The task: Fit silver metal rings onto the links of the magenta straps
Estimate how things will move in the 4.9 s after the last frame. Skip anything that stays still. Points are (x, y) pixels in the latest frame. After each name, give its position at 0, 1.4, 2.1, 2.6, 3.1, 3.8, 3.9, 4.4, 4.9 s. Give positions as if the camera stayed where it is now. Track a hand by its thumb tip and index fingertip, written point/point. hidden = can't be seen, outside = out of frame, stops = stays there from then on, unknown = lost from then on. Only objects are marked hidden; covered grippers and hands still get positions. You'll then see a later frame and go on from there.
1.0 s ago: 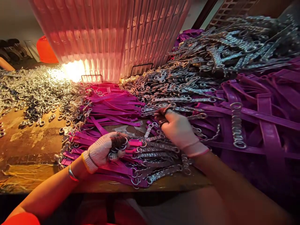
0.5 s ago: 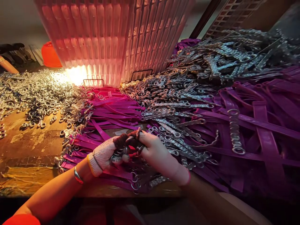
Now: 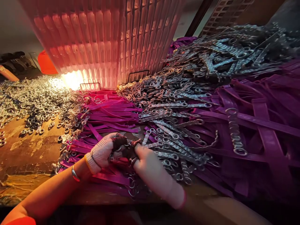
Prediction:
handful of silver metal rings: (117, 152) (118, 148) (117, 147) (112, 153) (114, 157) (122, 159) (120, 157) (119, 160) (112, 152)
silver metal link: hidden hidden hidden (169, 126) (159, 130) (141, 139) (145, 137) (154, 136) (150, 138)
left hand: (128, 139)/(127, 144) (125, 148)/(126, 151) (126, 145)/(125, 147) (120, 140)/(123, 138) (121, 144)/(127, 140) (130, 142)/(136, 140) (130, 140)/(136, 141) (134, 148)/(137, 149) (119, 139)/(125, 142)
right hand: (135, 153)/(130, 154) (138, 151)/(133, 146) (155, 141)/(152, 141) (174, 132)/(169, 131) unknown

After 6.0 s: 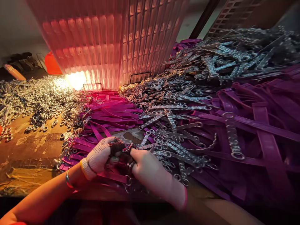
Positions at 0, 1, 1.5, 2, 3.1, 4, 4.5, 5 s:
handful of silver metal rings: (114, 156) hidden hidden hidden (104, 158) hidden hidden hidden
silver metal link: (130, 149) (143, 133) (133, 135) (129, 148) hidden hidden hidden hidden
silver metal link: hidden hidden hidden hidden (170, 114) (123, 147) (124, 157) (123, 177)
magenta strap: hidden (107, 112) (96, 120) (100, 131) hidden hidden hidden hidden
left hand: (125, 143)/(122, 149) (125, 115)/(123, 113) (117, 133)/(118, 140) (119, 157)/(119, 159) (110, 142)/(122, 142) (112, 160)/(117, 159) (109, 176)/(108, 180) (114, 185)/(112, 186)
right hand: (132, 159)/(129, 161) (145, 143)/(137, 139) (135, 146)/(124, 138) (133, 158)/(127, 156) (174, 119)/(173, 119) (127, 162)/(112, 152) (117, 168)/(110, 164) (129, 191)/(123, 192)

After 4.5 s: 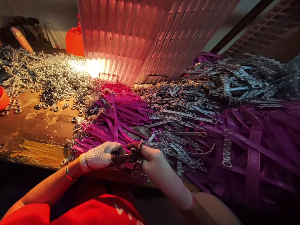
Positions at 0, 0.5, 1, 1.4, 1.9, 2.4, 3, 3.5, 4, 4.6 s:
handful of silver metal rings: hidden hidden hidden hidden hidden hidden hidden (124, 139) (124, 141) (120, 145)
silver metal link: (140, 147) (132, 163) (156, 136) (148, 136) (140, 142) (141, 141) (148, 149) hidden hidden hidden
magenta strap: hidden hidden (117, 120) (120, 118) (124, 126) (123, 124) (127, 133) hidden hidden hidden
left hand: (127, 160)/(123, 164) (127, 168)/(124, 169) (115, 139)/(119, 136) (124, 138)/(123, 142) (129, 149)/(130, 150) (134, 145)/(132, 150) (100, 125)/(106, 127) (133, 126)/(142, 135) (135, 134)/(130, 143) (132, 135)/(131, 139)
right hand: (133, 155)/(125, 151) (137, 175)/(132, 175) (152, 143)/(144, 143) (145, 144)/(135, 136) (145, 149)/(140, 150) (146, 153)/(141, 151) (157, 159)/(152, 158) (152, 125)/(151, 127) (155, 126)/(152, 127) (158, 135)/(154, 135)

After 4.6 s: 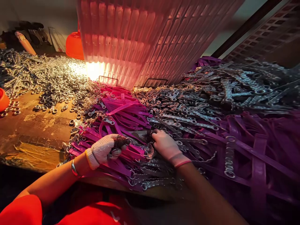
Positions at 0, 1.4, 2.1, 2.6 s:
silver metal link: (152, 133) (142, 143) (157, 135) (178, 129)
left hand: (128, 140)/(128, 144) (138, 151)/(134, 151) (155, 130)/(152, 132) (142, 139)/(148, 137)
right hand: (156, 140)/(152, 139) (139, 151)/(139, 156) (158, 143)/(153, 142) (176, 133)/(168, 127)

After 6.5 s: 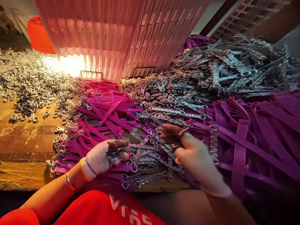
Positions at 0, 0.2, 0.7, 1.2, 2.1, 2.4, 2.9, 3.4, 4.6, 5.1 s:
wavy silver link with end loops: (214, 145) (214, 145) (214, 145) (214, 145) (214, 145) (214, 145) (214, 145) (214, 145) (214, 145) (222, 131)
silver metal link: (180, 133) (148, 142) (134, 146) (124, 151) (141, 129) (148, 126) (134, 139) (131, 149) (140, 152) hidden
magenta strap: hidden hidden hidden hidden (112, 96) (110, 98) (103, 118) (102, 130) (104, 140) hidden
left hand: (122, 145)/(126, 143) (124, 148)/(127, 146) (120, 148)/(120, 141) (116, 156)/(115, 157) (139, 99)/(135, 95) (137, 96)/(134, 97) (124, 140)/(120, 146) (124, 155)/(121, 159) (80, 139)/(86, 130) (120, 145)/(128, 146)
right hand: (171, 142)/(161, 127) (138, 150)/(130, 141) (119, 153)/(116, 142) (127, 166)/(121, 164) (140, 137)/(134, 136) (144, 136)/(137, 128) (137, 151)/(129, 147) (133, 155)/(128, 153) (147, 160)/(143, 156) (209, 139)/(212, 138)

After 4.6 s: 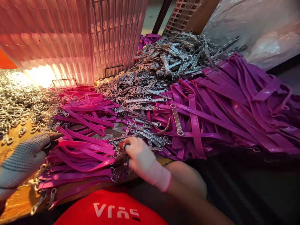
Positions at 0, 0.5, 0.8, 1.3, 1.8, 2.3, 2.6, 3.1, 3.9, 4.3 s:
handful of silver metal rings: hidden (93, 159) (99, 156) (92, 169) (88, 176) (86, 166) hidden hidden hidden hidden
wavy silver link with end loops: (177, 120) (180, 109) (180, 108) (119, 139) (107, 153) (109, 152) (118, 142) (118, 141) (111, 149) (111, 149)
magenta strap: hidden hidden hidden hidden hidden hidden (75, 134) (77, 127) (89, 140) (91, 139)
left hand: (59, 149)/(64, 139) (99, 143)/(109, 143) (105, 145)/(111, 144) (101, 153)/(109, 158) (99, 161)/(98, 171) (97, 147)/(96, 154) (102, 138)/(103, 136) (99, 137)/(98, 141) (102, 159)/(102, 163) (101, 158)/(100, 165)
right hand: (130, 151)/(126, 148) (172, 118)/(175, 117) (173, 113)/(176, 114) (120, 145)/(106, 138) (104, 160)/(102, 165) (106, 155)/(106, 157) (110, 147)/(106, 148) (114, 148)/(102, 142) (113, 158)/(110, 159) (115, 160)/(111, 160)

